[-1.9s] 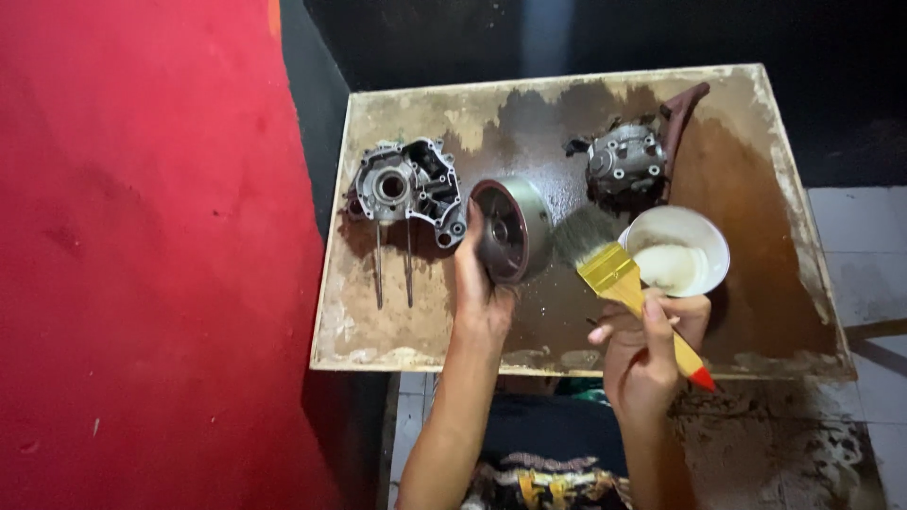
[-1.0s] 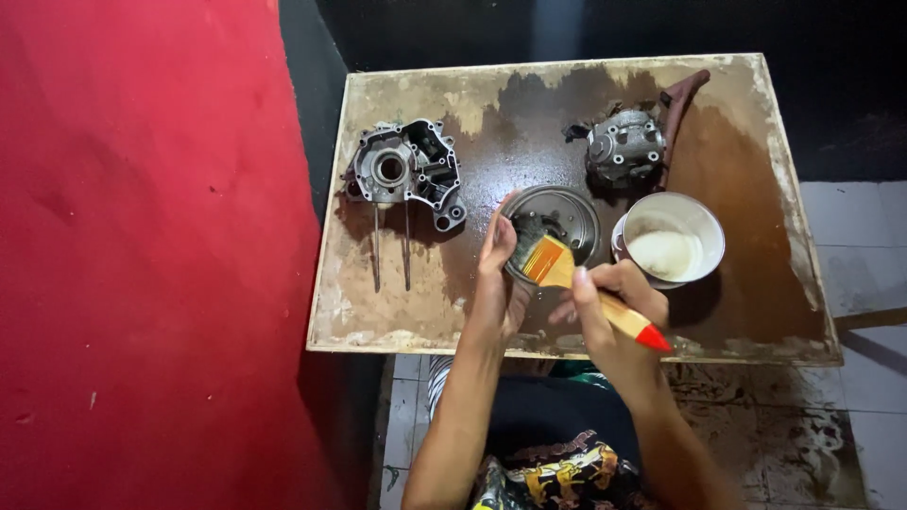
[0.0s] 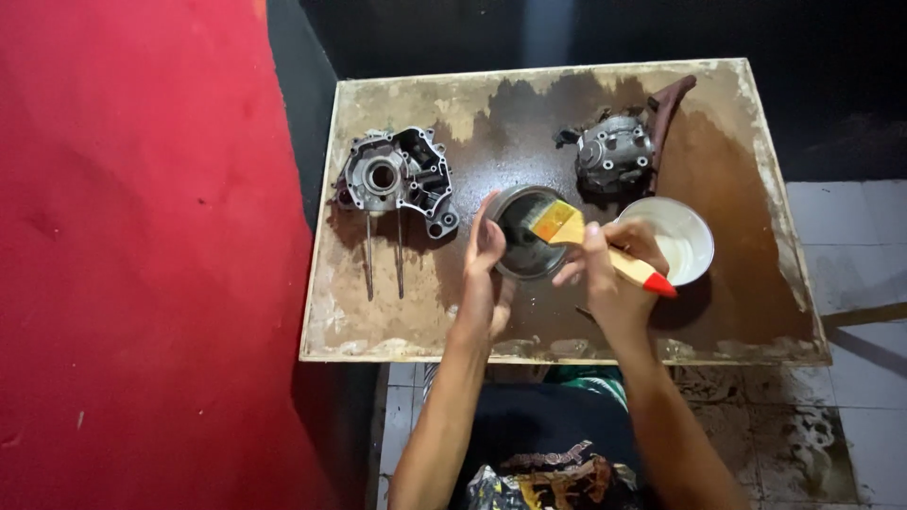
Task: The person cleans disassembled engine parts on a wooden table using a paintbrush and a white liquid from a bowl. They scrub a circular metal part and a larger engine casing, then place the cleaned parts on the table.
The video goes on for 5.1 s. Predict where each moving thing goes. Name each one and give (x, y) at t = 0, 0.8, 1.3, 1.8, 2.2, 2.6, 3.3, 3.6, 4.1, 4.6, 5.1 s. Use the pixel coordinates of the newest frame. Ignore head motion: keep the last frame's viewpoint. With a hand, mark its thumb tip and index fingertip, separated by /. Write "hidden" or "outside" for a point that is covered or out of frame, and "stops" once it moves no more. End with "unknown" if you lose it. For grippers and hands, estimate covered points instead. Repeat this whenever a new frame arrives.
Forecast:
yellow paintbrush with red tip: (587, 241) (567, 283) (587, 274) (609, 266) (602, 292) (614, 270) (589, 282) (571, 292) (611, 273) (628, 304) (658, 282)
left hand: (489, 222)/(495, 191) (515, 226)/(513, 186) (526, 236)/(514, 193) (519, 230)/(512, 187) (505, 221)/(502, 186) (506, 224)/(497, 185) (501, 227)/(488, 187) (510, 224)/(494, 185) (495, 224)/(480, 181) (508, 224)/(517, 194) (505, 216)/(521, 194)
right hand: (579, 231)/(579, 239) (571, 270)/(568, 282) (585, 269)/(583, 274) (587, 280)/(588, 275) (609, 275)/(605, 291) (602, 253)/(600, 266) (582, 274)/(584, 293) (565, 273)/(571, 290) (599, 268)/(592, 270) (622, 289)/(626, 300) (627, 302)/(632, 293)

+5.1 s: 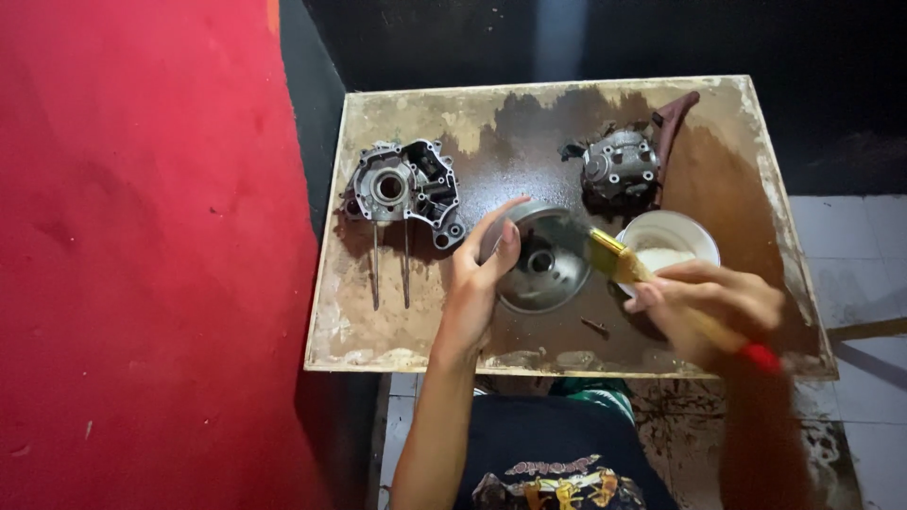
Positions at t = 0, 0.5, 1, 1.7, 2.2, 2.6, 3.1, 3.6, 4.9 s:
round metal flywheel: (539, 258) (539, 232) (511, 229) (518, 261) (523, 228) (540, 248) (537, 229) (543, 239) (543, 249)
yellow paintbrush with red tip: (662, 290) (609, 295) (562, 318) (577, 291) (642, 236) (599, 268) (570, 295) (601, 267) (589, 291)
left hand: (513, 224)/(528, 204) (517, 236)/(496, 194) (462, 228)/(463, 189) (446, 213)/(509, 205) (483, 205)/(493, 178) (496, 198)/(528, 186) (478, 195)/(505, 179) (507, 212)/(515, 189) (509, 227)/(510, 202)
right hand: (632, 310)/(636, 301) (623, 287)/(627, 302) (568, 302)/(570, 302) (575, 321)/(551, 305) (636, 221)/(627, 214) (583, 294)/(564, 267) (555, 308)/(545, 283) (597, 254)/(595, 254) (581, 282)/(570, 275)

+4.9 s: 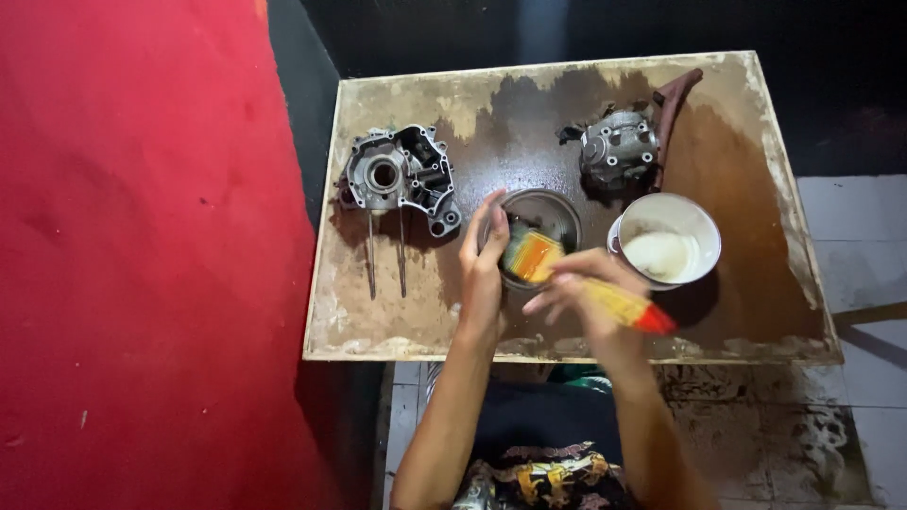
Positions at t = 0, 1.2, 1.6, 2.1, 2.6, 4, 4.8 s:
round metal flywheel: (536, 239) (532, 234) (526, 246) (528, 248) (535, 249) (530, 238) (554, 233)
yellow paintbrush with red tip: (582, 282) (579, 297) (609, 267) (566, 297) (589, 284) (601, 267) (605, 291)
left hand: (500, 218)/(503, 192) (501, 214)/(503, 190) (499, 226)/(499, 201) (487, 229)/(489, 205) (504, 228)/(501, 205) (499, 220)/(494, 190) (512, 218)/(516, 185)
right hand: (575, 272)/(564, 266) (579, 287)/(578, 264) (583, 272)/(582, 255) (566, 291)/(561, 275) (582, 278)/(582, 270) (578, 269)/(581, 259) (601, 278)/(606, 280)

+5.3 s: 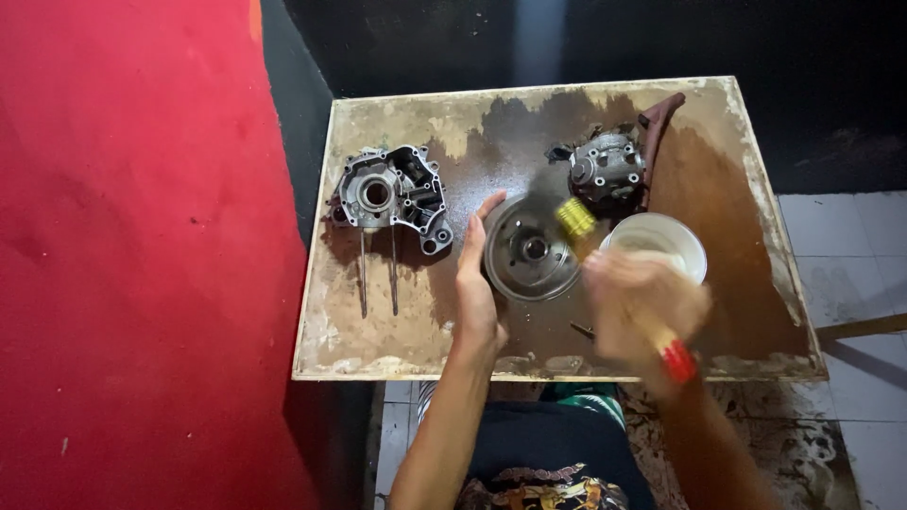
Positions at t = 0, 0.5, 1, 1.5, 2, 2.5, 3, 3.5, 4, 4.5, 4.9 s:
round metal flywheel: (534, 246) (535, 247) (531, 231) (512, 232) (510, 229) (508, 222) (518, 236) (520, 250) (517, 235) (513, 229) (538, 224)
yellow paintbrush with red tip: (614, 276) (552, 316) (578, 320) (613, 290) (576, 306) (562, 283) (588, 284) (549, 303) (573, 268) (606, 254) (608, 255)
left hand: (467, 218)/(502, 195) (473, 217)/(505, 193) (464, 206)/(498, 181) (448, 214)/(471, 189) (463, 210)/(469, 187) (490, 210)/(484, 186) (489, 225)/(492, 204) (501, 232)/(500, 219) (480, 215)/(490, 200) (457, 206)/(491, 198) (487, 194)/(510, 182)
right hand: (570, 282)/(576, 271) (548, 318)/(551, 308) (558, 308)/(563, 298) (588, 298)/(598, 290) (569, 302)/(576, 293) (550, 278)/(547, 272) (580, 276)/(573, 272) (551, 289)/(545, 292) (572, 263)/(565, 260) (608, 250)/(614, 241) (610, 254)/(615, 248)

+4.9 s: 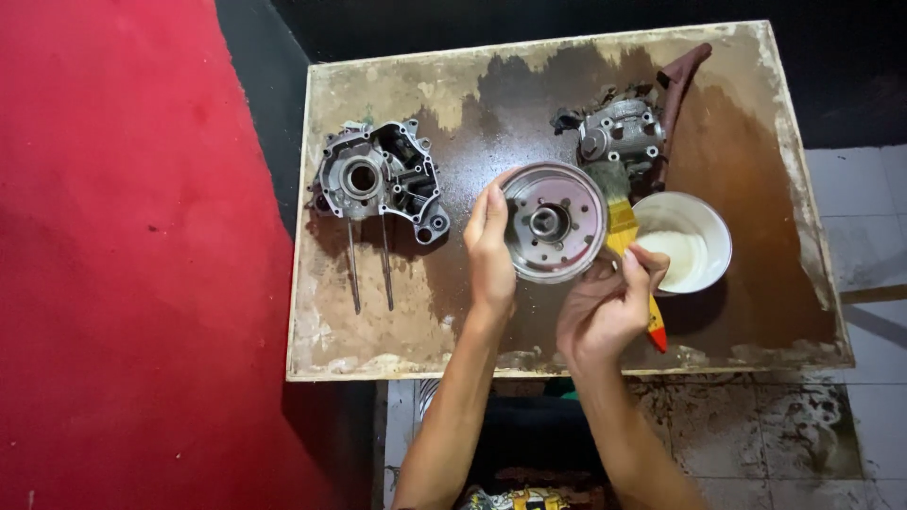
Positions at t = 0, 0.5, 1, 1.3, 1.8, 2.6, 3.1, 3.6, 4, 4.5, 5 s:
round metal flywheel: (550, 222) (533, 236) (526, 237) (530, 236) (536, 260) (529, 259) (530, 250) (526, 278) (520, 273) stops
yellow paintbrush with red tip: (631, 258) (612, 252) (629, 287) (628, 277) (617, 315) (627, 297) (604, 281) (634, 295) (650, 348) (687, 318) (699, 314)
left hand: (491, 189)/(517, 171) (498, 227)/(536, 200) (467, 208)/(530, 179) (474, 208)/(524, 173) (547, 253)/(527, 198) (553, 288)/(538, 227) (507, 235)/(534, 239) (509, 240)/(524, 231) (501, 235)/(510, 221) (478, 245)/(489, 232) (479, 248)/(500, 230)
right hand: (633, 257)/(639, 250) (615, 254)/(620, 242) (616, 294)/(618, 281) (617, 274)/(616, 270) (613, 315)/(610, 310) (621, 286)/(622, 280) (612, 279)/(603, 273) (642, 265)/(638, 266) (624, 327)/(620, 331) (654, 312)/(660, 308) (653, 300)/(648, 291)

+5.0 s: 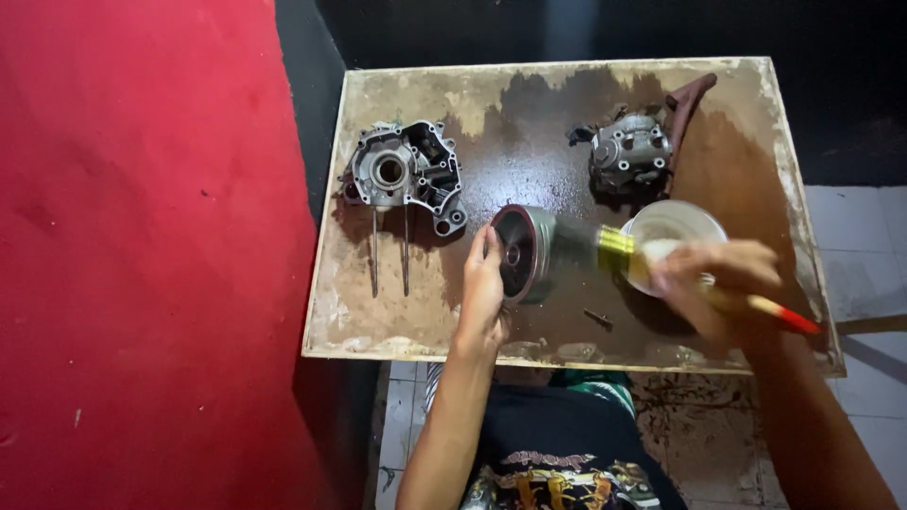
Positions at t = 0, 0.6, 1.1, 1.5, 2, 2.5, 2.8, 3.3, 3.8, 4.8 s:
round metal flywheel: (522, 254) (527, 255) (510, 249) (532, 240) (532, 231) (521, 218) (515, 238) (531, 252) (540, 257) (538, 263)
yellow paintbrush with red tip: (680, 278) (654, 297) (657, 288) (660, 250) (663, 267) (674, 252) (692, 231) (576, 301) (569, 304) (597, 305)
left hand: (487, 229)/(506, 218) (489, 234)/(506, 225) (475, 231)/(490, 227) (487, 224)/(492, 217) (479, 215)/(522, 203) (445, 211)/(487, 175) (459, 219)/(489, 187) (478, 228)/(505, 200) (482, 238)/(510, 209) (482, 237)/(516, 205)
right hand: (640, 268)/(636, 259) (640, 294)/(644, 291) (641, 306)/(644, 304) (611, 334)/(619, 310) (642, 267)/(652, 260) (655, 257)/(670, 252) (693, 229)/(697, 240) (593, 269)/(599, 267) (568, 281)/(572, 277) (554, 310)/(561, 297)

